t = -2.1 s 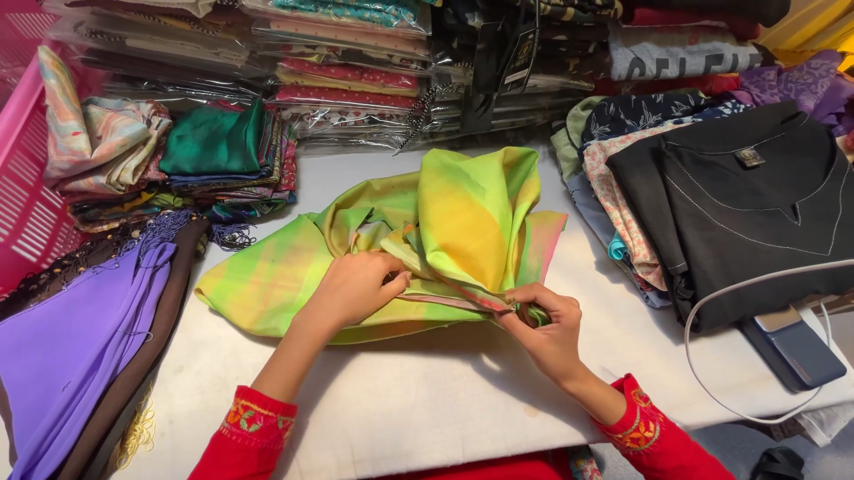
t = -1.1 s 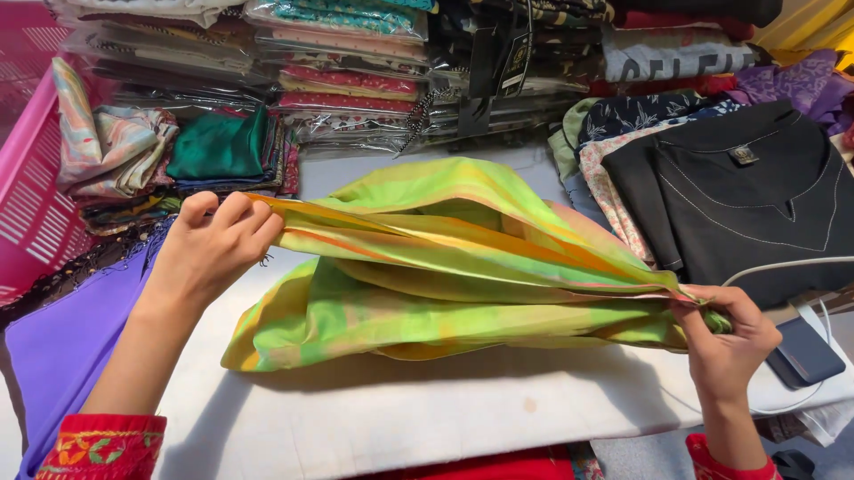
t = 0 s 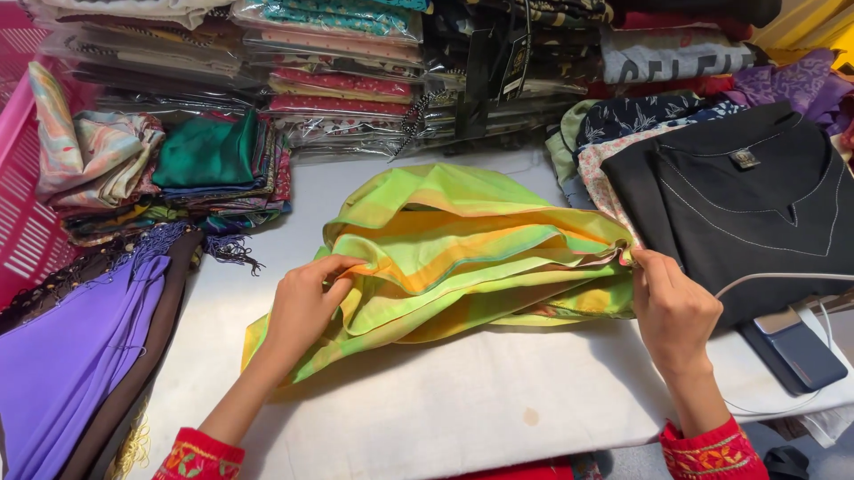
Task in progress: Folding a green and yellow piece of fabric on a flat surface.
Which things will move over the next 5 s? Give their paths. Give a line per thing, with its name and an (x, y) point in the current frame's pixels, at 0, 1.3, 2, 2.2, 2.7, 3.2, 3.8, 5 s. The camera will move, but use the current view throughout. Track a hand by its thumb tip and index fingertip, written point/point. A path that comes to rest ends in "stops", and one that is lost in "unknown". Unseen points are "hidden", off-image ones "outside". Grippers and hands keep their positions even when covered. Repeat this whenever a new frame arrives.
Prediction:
green and yellow fabric: (447, 267) (435, 251) (417, 222) (422, 232) (422, 250) (420, 231) (360, 172) (340, 250)
left hand: (342, 280)/(354, 264) (296, 172)/(298, 153) (232, 166)/(192, 128) (220, 198)/(212, 175) (277, 231)/(265, 206) (232, 192)/(225, 183) (169, 303)/(208, 258) (509, 269)/(502, 247)
right hand: (641, 265)/(640, 256) (617, 236)/(620, 225) (621, 134)/(626, 130) (621, 126)/(628, 122) (610, 163)/(617, 162) (606, 128)/(611, 120) (584, 186)/(578, 177) (526, 258)/(520, 249)

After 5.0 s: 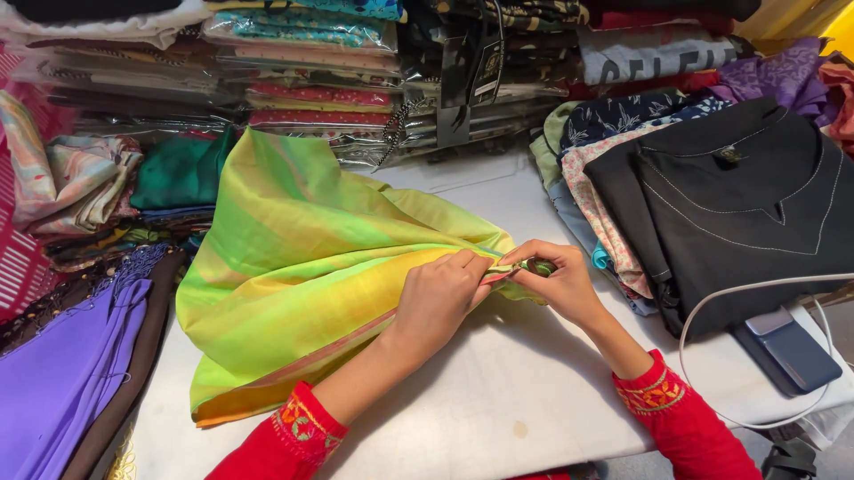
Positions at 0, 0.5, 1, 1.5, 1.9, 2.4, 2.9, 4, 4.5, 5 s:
green and yellow fabric: (320, 273) (313, 271) (357, 217) (382, 219) (401, 215) (391, 252) (389, 255) (386, 272) (369, 280) (236, 141)
left hand: (492, 286)/(484, 263) (472, 271)/(469, 260) (248, 267)/(258, 240) (266, 289)/(268, 262) (318, 321)/(318, 295) (314, 349)/(330, 313) (316, 378)/(310, 361) (312, 374)/(304, 379) (220, 417)/(246, 357) outside
right hand: (512, 271)/(506, 262) (489, 268)/(480, 252) (579, 191)/(575, 178) (601, 177)/(601, 166) (599, 186)/(596, 176) (602, 189)/(599, 180) (602, 205)/(600, 198) (584, 232)/(588, 225) (574, 208)/(573, 200) (685, 1)/(669, 20)

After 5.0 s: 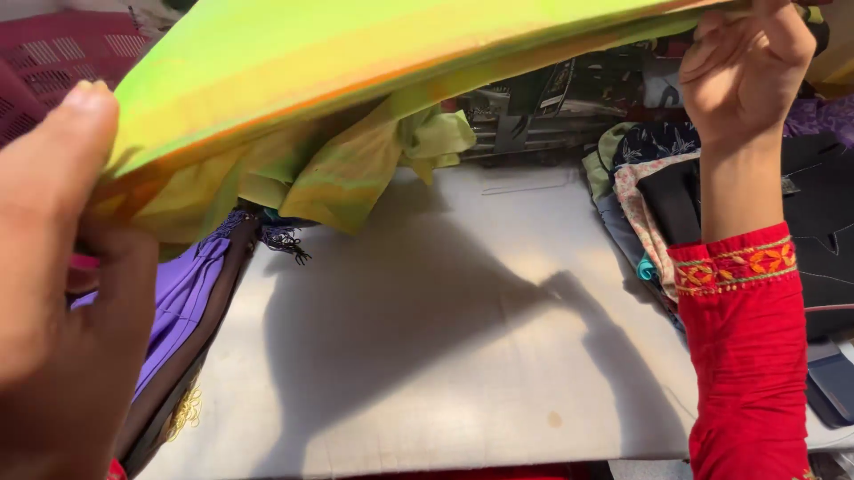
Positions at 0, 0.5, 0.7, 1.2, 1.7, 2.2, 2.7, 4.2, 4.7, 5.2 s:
green and yellow fabric: (360, 87) (374, 224) (374, 242) (380, 248) (394, 286) (412, 275) (395, 262) (389, 270) (395, 287) (409, 289)
left hand: (114, 221)/(109, 142) (364, 427)/(386, 385) (373, 438)/(392, 401) (360, 424)/(370, 394) (419, 445)/(436, 430) (273, 183)/(278, 168) (455, 355)/(454, 321) (410, 450)/(396, 422) unknown
right hand: outside/(755, 15) (571, 226)/(562, 217) (568, 248)/(560, 238) (585, 263)/(569, 246) (609, 287)/(595, 268) (608, 291)/(595, 273) (609, 286)/(599, 267) (611, 273)/(611, 265) (611, 277)/(607, 263) (638, 265)/(623, 246)

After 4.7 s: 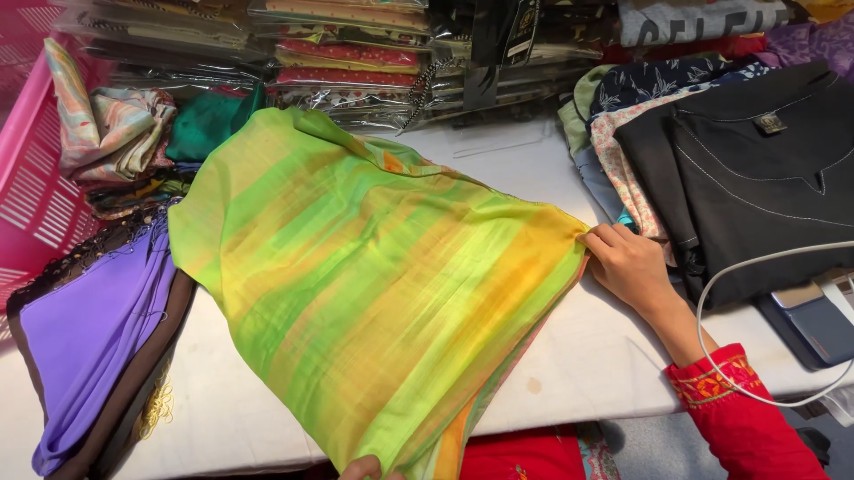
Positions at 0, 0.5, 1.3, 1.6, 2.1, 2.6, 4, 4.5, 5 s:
green and yellow fabric: (367, 277) (381, 279) (373, 281) (357, 264) (315, 229) (227, 156) (440, 297) (435, 295) (418, 291)
right hand: (588, 253)/(583, 239) (615, 239)/(598, 220) (597, 191)/(590, 178) (581, 178)/(574, 169) unknown

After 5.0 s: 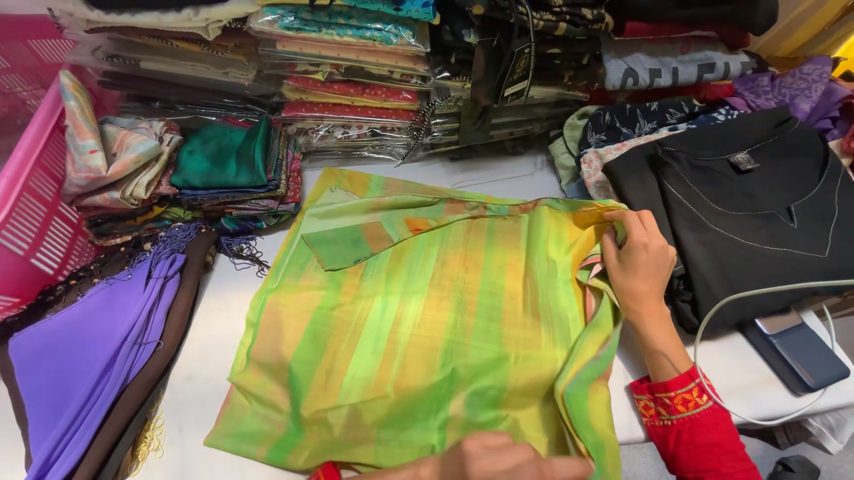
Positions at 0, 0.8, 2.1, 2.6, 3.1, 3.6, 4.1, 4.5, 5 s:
green and yellow fabric: (420, 320) (402, 276) (422, 326) (435, 320) (434, 320) (446, 316) (456, 314) (434, 317) (435, 321)
left hand: (548, 452)/(549, 435) (417, 260)/(412, 253) outside/(611, 477) (354, 265)/(350, 249) (357, 221)/(349, 205) (327, 208)/(330, 191) (350, 194)/(352, 171) (325, 446)/(346, 373) (260, 432)/(281, 389)
right hand: (609, 230)/(610, 217) (623, 224)/(627, 216) (569, 218)/(571, 212) (594, 200)/(595, 188) (595, 201)/(597, 193) (643, 185)/(644, 174) (626, 204)/(627, 188) stops

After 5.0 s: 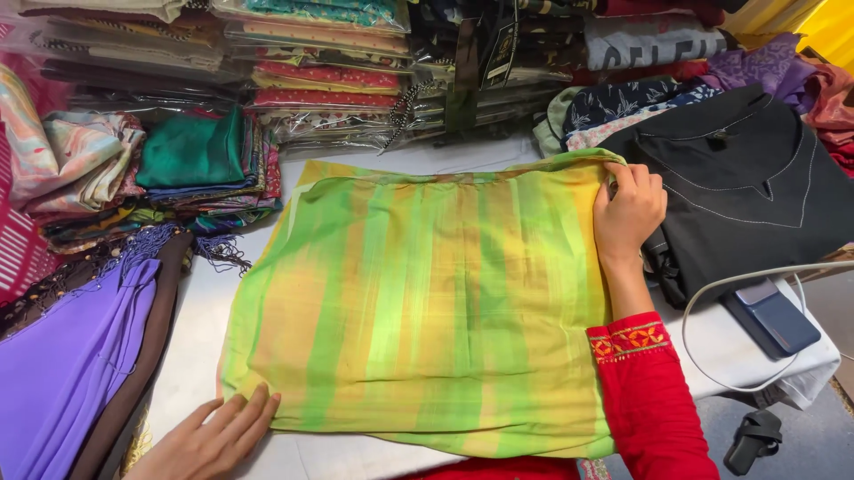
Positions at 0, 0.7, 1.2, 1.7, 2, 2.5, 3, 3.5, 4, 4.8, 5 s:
green and yellow fabric: (427, 307) (425, 307) (426, 309) (419, 303) (421, 303) (422, 302) (353, 298) (309, 293) (315, 292) (372, 294) (384, 298)
left hand: (251, 431)/(271, 386) (353, 419)/(339, 355) (244, 396)/(192, 350) (181, 383)/(136, 358) (382, 445)/(352, 365) (555, 429)/(576, 398) (350, 400)/(337, 380) (308, 396)/(276, 381) (385, 438)/(362, 427) (380, 432)/(386, 402) (308, 380)/(292, 346)
right hand: (609, 179)/(610, 166) (606, 169)/(608, 158) (605, 174)/(606, 164) (603, 175)/(604, 163) (603, 176)/(605, 165) (610, 177)/(608, 163) (394, 129)/(387, 106) (313, 196)/(303, 168) (406, 174)/(411, 162) (496, 221)/(510, 168) (454, 219)/(435, 195)

